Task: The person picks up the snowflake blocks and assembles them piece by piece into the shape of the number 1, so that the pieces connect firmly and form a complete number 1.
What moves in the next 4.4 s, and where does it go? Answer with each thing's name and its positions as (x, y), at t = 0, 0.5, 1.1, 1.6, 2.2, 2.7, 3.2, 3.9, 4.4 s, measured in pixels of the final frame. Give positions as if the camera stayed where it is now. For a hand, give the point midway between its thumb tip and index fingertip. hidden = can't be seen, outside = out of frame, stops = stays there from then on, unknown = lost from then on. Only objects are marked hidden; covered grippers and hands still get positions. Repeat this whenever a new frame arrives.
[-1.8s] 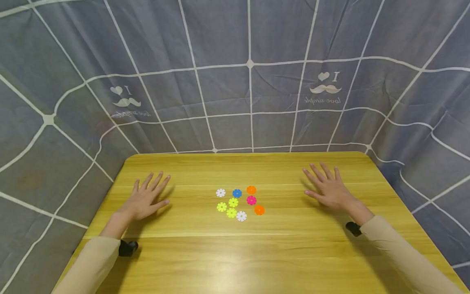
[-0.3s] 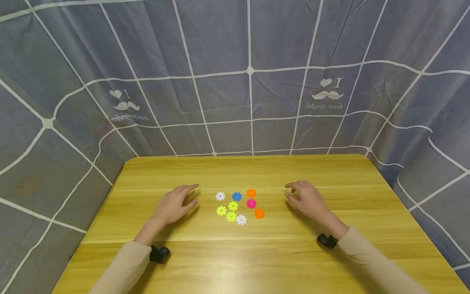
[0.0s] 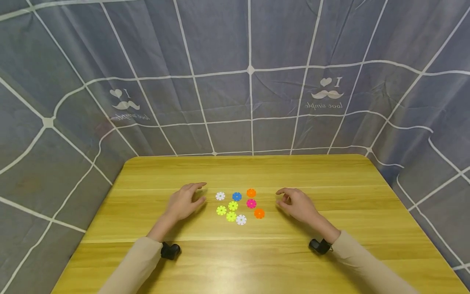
dark orange snowflake block: (259, 213) (259, 213) (259, 213) (259, 212) (259, 213) (259, 213) (258, 213) (256, 197) (252, 191)
left hand: (203, 191) (214, 190) (220, 192) (220, 195) (220, 195) (219, 193) (218, 190) (221, 189) (224, 192)
right hand: (274, 199) (263, 205) (259, 208) (258, 211) (257, 213) (256, 214) (257, 213) (255, 197) (252, 190)

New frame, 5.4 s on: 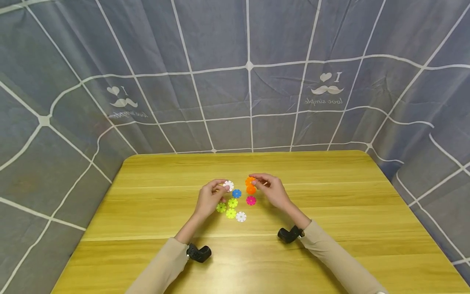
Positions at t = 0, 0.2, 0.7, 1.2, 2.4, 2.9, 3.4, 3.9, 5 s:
white snowflake block: (228, 185) (230, 187) (233, 187) (234, 187) (239, 190) (239, 189) (239, 191) (239, 192) (231, 193)
dark orange snowflake block: (250, 181) (248, 182) (246, 182) (244, 182) (245, 186) (246, 186) (246, 187) (245, 189) (237, 190)
left hand: (226, 184) (228, 184) (229, 187) (230, 186) (235, 187) (235, 186) (235, 188) stops
right hand: (249, 179) (248, 180) (245, 182) (243, 180) (244, 185) (246, 185) (245, 187) (244, 189) (239, 188)

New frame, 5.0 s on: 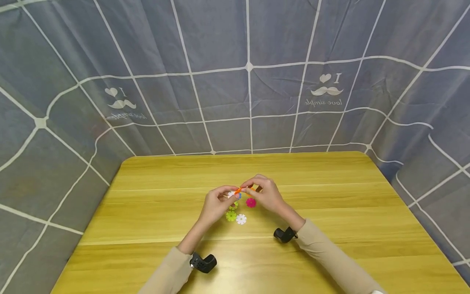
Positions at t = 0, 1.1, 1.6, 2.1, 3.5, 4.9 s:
right hand: (239, 189) (244, 186) (245, 190) (248, 191) (249, 193) (249, 188)

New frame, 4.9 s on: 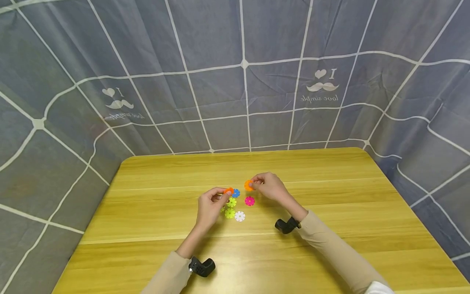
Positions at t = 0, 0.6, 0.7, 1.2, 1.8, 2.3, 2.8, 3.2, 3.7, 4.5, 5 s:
orange snowflake block: (250, 185) (245, 182) (244, 181) (242, 182) (240, 183) (240, 186) stops

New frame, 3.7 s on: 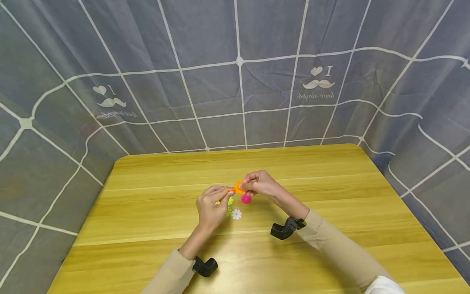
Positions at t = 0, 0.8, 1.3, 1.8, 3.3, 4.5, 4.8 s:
white snowflake block: hidden hidden (222, 196) (220, 196) (214, 199) stops
dark orange snowflake block: (231, 190) (231, 188) (228, 189) (227, 191) (220, 194) stops
orange snowflake block: (239, 187) (238, 185) (236, 186) (234, 188) (226, 190) stops
right hand: (239, 188) (237, 184) (235, 185) (235, 187) (244, 195) (243, 200) (243, 201)

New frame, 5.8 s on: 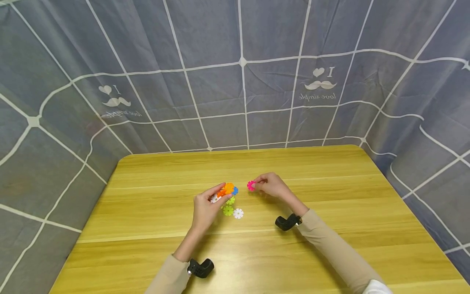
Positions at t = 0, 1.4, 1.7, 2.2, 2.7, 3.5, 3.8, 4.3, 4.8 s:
dark orange snowflake block: (222, 193) (225, 194) (226, 194) (226, 192) (226, 190) (229, 192) stops
pink snowflake block: (251, 185) (241, 183) stops
right hand: (251, 186) (239, 183) stops

